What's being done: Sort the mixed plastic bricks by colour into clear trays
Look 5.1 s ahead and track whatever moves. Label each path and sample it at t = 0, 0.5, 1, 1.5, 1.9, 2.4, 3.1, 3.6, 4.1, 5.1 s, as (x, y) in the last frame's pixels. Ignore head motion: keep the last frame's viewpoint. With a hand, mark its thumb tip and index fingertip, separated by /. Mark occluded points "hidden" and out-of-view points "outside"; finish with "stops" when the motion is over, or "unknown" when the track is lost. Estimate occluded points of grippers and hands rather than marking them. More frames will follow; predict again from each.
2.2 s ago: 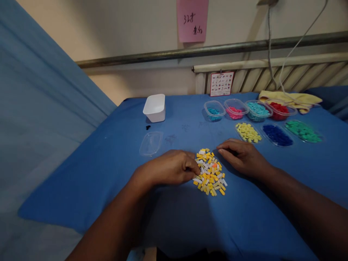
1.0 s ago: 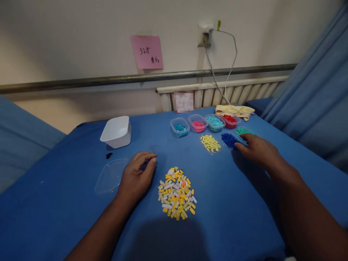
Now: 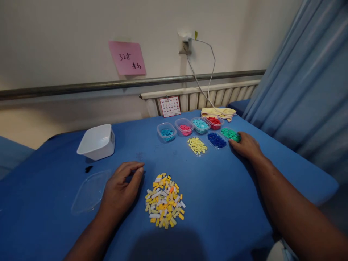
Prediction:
shallow clear plastic tray: (90, 191) (90, 191) (90, 191) (90, 191) (90, 191) (100, 190) (110, 188) (162, 167) (182, 156) (182, 157)
left hand: (144, 169)/(145, 167) (144, 170)/(146, 168) (142, 171)/(145, 168) (141, 171)/(144, 167) (142, 172)/(145, 167) (106, 171)/(106, 165) (94, 186)/(100, 181) (149, 166)/(150, 162) (166, 186)/(168, 170) (170, 201)/(177, 192)
right hand: (230, 139)/(237, 134) (215, 136)/(214, 128) (205, 127)/(203, 126) (212, 126)/(211, 125) (210, 141)/(205, 139) (191, 149)/(187, 144) (176, 185)/(168, 178) (181, 177)/(171, 176) (193, 168)/(183, 164) (183, 193)/(181, 196)

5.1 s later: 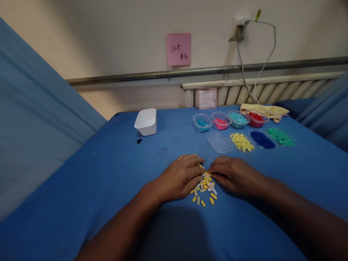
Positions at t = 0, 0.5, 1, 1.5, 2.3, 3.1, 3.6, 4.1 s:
left hand: (201, 178)/(208, 173) (193, 177)/(199, 182) (185, 182)/(193, 186) (191, 186)/(193, 192) (188, 175)/(190, 175) (190, 175)/(192, 174) (187, 179)/(184, 183) (190, 166)/(190, 167)
right hand: (213, 175)/(210, 178) (207, 174)/(206, 176) (212, 173)/(208, 174) (209, 178)/(206, 180) (208, 177)/(204, 179) (220, 153)/(215, 152) (222, 150)/(218, 147) (207, 169)/(201, 171)

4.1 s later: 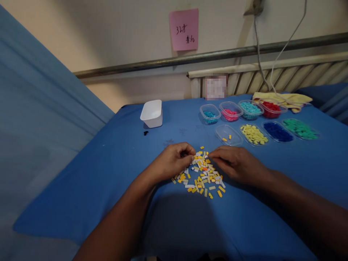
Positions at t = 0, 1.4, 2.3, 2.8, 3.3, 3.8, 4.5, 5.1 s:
small yellow brick: hidden hidden (193, 151) (204, 148) (209, 149) (230, 133) (222, 134) (222, 134)
left hand: (196, 159)/(196, 159) (192, 162)/(199, 162) (196, 154)/(194, 152) (208, 151)/(203, 148) (211, 151)/(211, 150) (194, 157)/(199, 156) (198, 154)/(204, 154) (193, 149)/(194, 150)
right hand: (213, 162)/(207, 163) (210, 163)/(209, 166) (208, 163)/(206, 166) (208, 154)/(204, 154) (210, 150)/(207, 149) (232, 135)/(226, 131) (209, 156)/(207, 156) (214, 159)/(208, 159)

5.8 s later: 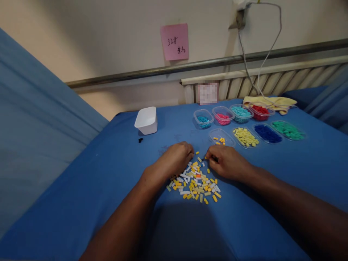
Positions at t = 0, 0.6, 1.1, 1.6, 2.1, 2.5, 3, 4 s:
left hand: (192, 154)/(192, 157) (193, 154)/(198, 157) (216, 136)/(222, 135) (212, 133)/(215, 133) (187, 158)/(186, 161) (185, 164)/(191, 167) (188, 171)/(193, 172) (190, 172)/(194, 174)
right hand: (212, 161)/(208, 161) (214, 157)/(212, 158) (230, 138)/(225, 136) (231, 142)/(228, 142) (212, 169)/(207, 170) (208, 169)/(206, 171) (205, 173)/(203, 172) (208, 174)/(209, 177)

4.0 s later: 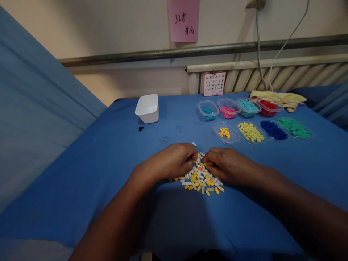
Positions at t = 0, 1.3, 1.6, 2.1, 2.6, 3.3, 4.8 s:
small yellow brick: hidden (195, 144) (195, 145) (198, 146) (208, 142) (219, 137) hidden
left hand: (191, 163)/(195, 166) (196, 149)/(194, 145) (196, 148)/(194, 145) (198, 150)/(197, 147) (213, 144)/(207, 142) (209, 147)/(208, 147) (194, 164)/(199, 161)
right hand: (209, 166)/(210, 169) (215, 159)/(215, 162) (217, 158)/(215, 162) (234, 131)/(230, 130) (211, 146)/(208, 144) (221, 141)/(220, 139) (215, 165)/(209, 165)

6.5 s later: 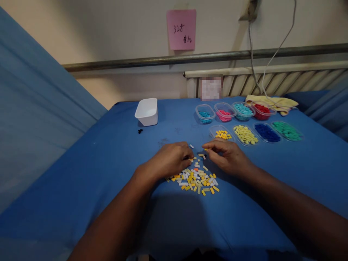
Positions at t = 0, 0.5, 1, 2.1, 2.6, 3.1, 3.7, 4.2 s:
small yellow brick: hidden hidden hidden hidden (173, 159) (174, 156) (203, 142) (215, 135)
left hand: (190, 162)/(194, 161) (202, 154)/(200, 155) (182, 151)/(183, 152) (172, 165)/(178, 162) (169, 161)/(174, 161) (170, 159)/(176, 158) (205, 143)/(200, 140) (193, 143)/(197, 138)
right hand: (208, 151)/(202, 149) (203, 153)/(200, 150) (219, 132)/(215, 130) (202, 164)/(192, 163) (203, 162)/(195, 163) (205, 155)/(197, 155) (204, 145)/(200, 143) (218, 137)/(214, 136)

